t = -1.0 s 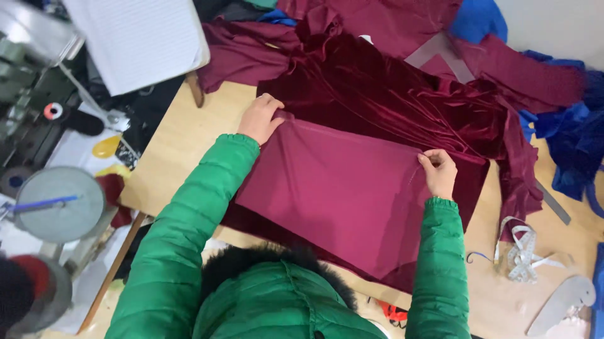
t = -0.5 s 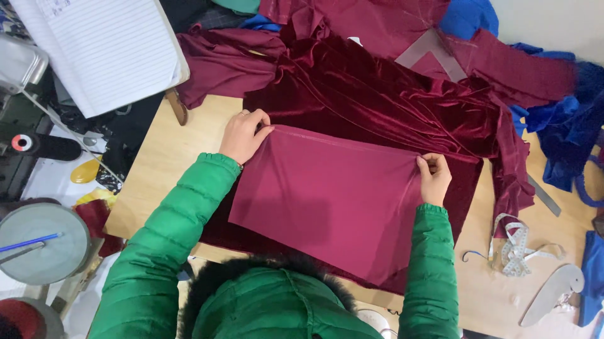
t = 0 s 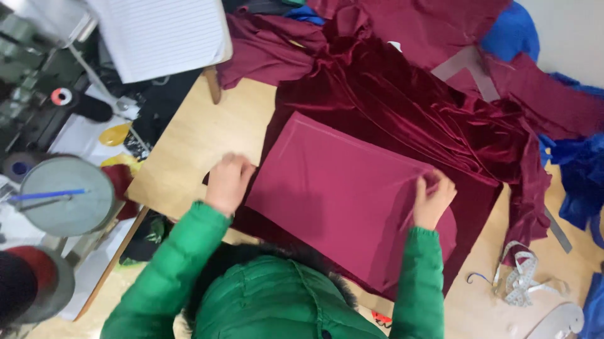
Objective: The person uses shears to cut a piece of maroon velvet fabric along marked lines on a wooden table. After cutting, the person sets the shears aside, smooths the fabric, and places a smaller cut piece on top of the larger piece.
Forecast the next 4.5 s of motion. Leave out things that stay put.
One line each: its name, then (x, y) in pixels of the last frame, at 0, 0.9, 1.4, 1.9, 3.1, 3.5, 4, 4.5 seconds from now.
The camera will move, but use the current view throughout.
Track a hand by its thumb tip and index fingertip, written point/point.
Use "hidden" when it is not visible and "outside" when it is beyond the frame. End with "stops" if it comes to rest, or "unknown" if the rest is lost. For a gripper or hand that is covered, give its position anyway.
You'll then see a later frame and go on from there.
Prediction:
small maroon sleeve-shaped fabric piece: (347, 200) (353, 199) (346, 196) (329, 186) (333, 181) (333, 181) (334, 181) (339, 186)
left hand: (251, 167)/(246, 170) (253, 197)/(243, 202) (306, 234)/(306, 224) (382, 281)/(383, 272) (386, 292)/(387, 283) (379, 278)/(377, 279) (366, 294)/(366, 290) (357, 288)/(355, 286)
right hand: (420, 178)/(432, 172) (344, 228)/(358, 211) (424, 246)/(441, 241) (440, 226)/(448, 229) (450, 243)/(456, 240) (433, 263)/(442, 255) (438, 265)/(440, 261) (386, 296)/(384, 291)

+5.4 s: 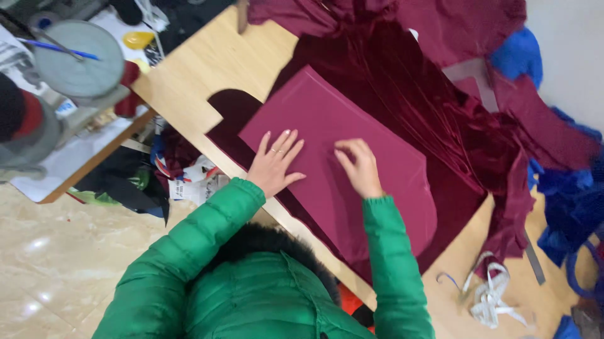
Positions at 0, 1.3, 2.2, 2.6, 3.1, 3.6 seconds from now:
left hand: (306, 177)/(303, 141) (286, 172)/(295, 135) (288, 128)/(285, 89) (321, 143)/(339, 113) (342, 163)/(355, 134) (336, 234)/(354, 202)
right hand: (337, 153)/(336, 145) (305, 66)/(308, 62) (345, 160)/(355, 146) (373, 232)/(396, 229) (394, 208)/(421, 201) (401, 187)/(427, 177)

